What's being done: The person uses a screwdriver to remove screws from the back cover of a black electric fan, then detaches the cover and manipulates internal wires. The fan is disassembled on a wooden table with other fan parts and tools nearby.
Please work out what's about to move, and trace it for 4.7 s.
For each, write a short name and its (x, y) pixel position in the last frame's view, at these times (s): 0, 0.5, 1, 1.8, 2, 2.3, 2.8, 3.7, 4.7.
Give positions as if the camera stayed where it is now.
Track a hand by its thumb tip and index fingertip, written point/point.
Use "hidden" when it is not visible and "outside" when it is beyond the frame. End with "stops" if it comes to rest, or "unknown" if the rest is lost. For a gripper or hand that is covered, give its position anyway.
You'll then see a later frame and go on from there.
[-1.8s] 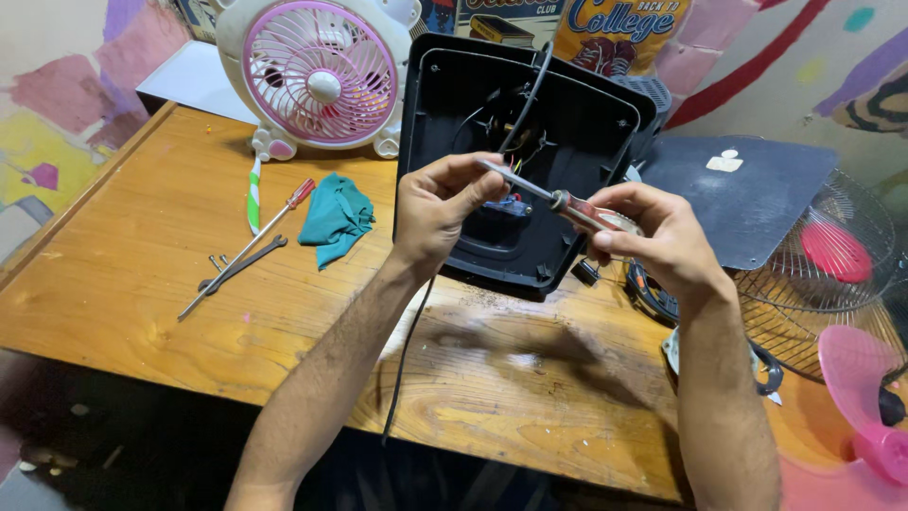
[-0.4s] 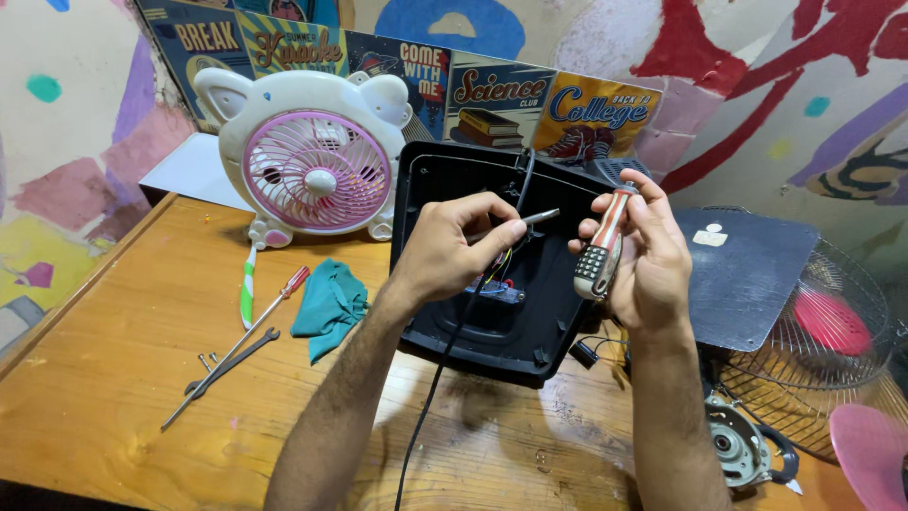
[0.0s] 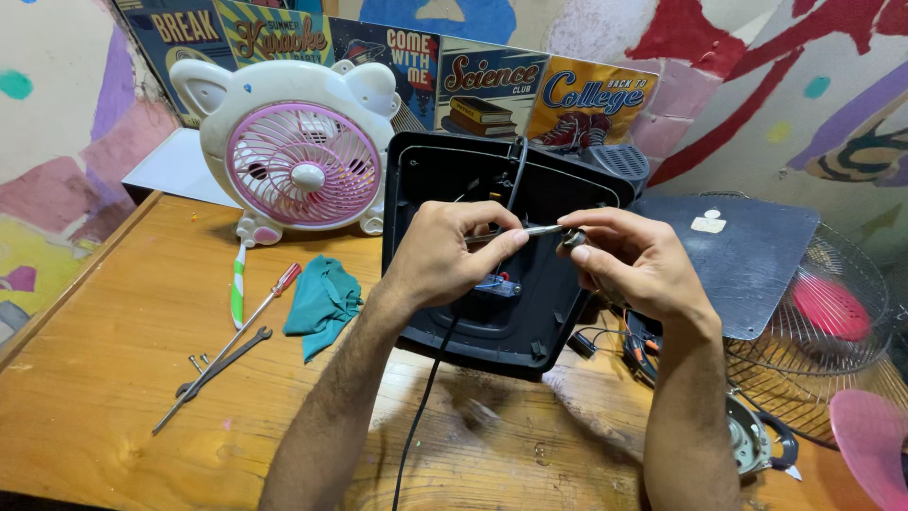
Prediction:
screwdriver handle with stars-and-stripes pattern: (585, 253) (567, 293) (555, 295) (527, 272) (493, 283) (384, 320) (368, 343) (393, 322) hidden
metal screwdriver shaft: (522, 233) (512, 282) (510, 284) (595, 180) (586, 209) (458, 268) (417, 308) (424, 297) (446, 292)
blue wired fan switch block: (497, 287) (497, 287) (497, 287) (497, 287) (497, 287) (497, 287) (479, 278) stops
left hand: (522, 237)/(515, 235) (527, 293)/(521, 281) (525, 283)/(517, 262) (562, 310)/(527, 236) (515, 309)/(506, 234) (406, 334)/(397, 288) (384, 346)/(376, 328) (401, 334)/(385, 323) (414, 314)/(407, 323)
right hand: (579, 253)/(566, 222) (550, 308)/(535, 280) (535, 302)/(524, 235) (547, 247)/(558, 219) (532, 259)/(536, 235) (510, 262)/(512, 253) (478, 301)/(477, 261) (471, 293)/(472, 265) (472, 286)/(477, 262)

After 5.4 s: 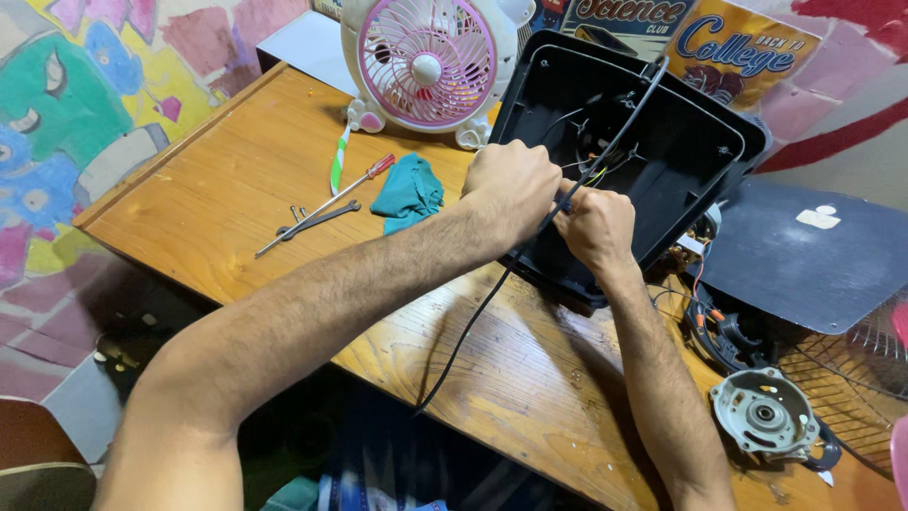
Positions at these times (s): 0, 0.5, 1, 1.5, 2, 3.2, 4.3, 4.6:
left hand: (532, 215)/(520, 203) (520, 224)/(519, 222) (493, 201)/(478, 200) (489, 224)/(479, 229) (495, 206)/(501, 186) (491, 217)/(488, 216) (487, 219)/(487, 214) (490, 219)/(481, 225)

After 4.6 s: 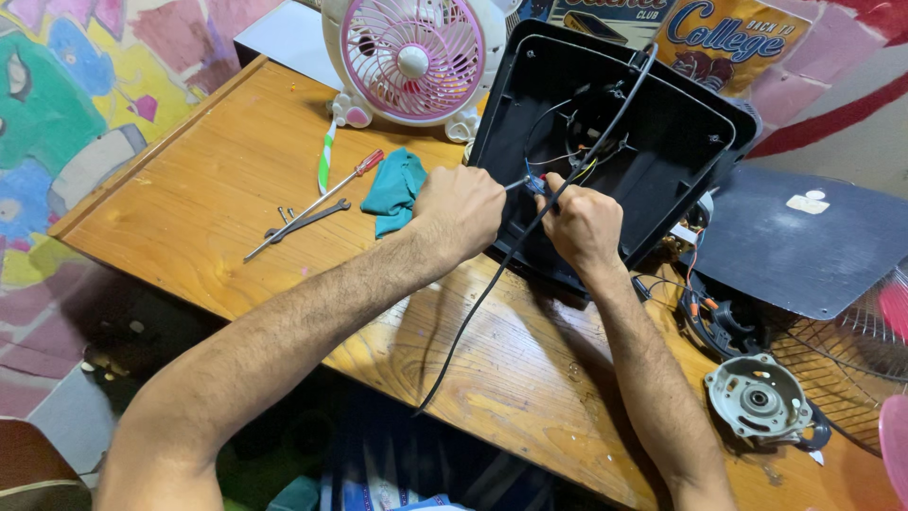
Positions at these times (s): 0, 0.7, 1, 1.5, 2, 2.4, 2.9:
left hand: (477, 214)/(468, 220) (478, 212)/(469, 215) (473, 202)/(477, 184) (477, 212)/(470, 214) (491, 209)/(491, 208) (491, 212)/(487, 210) (506, 187)/(486, 209)

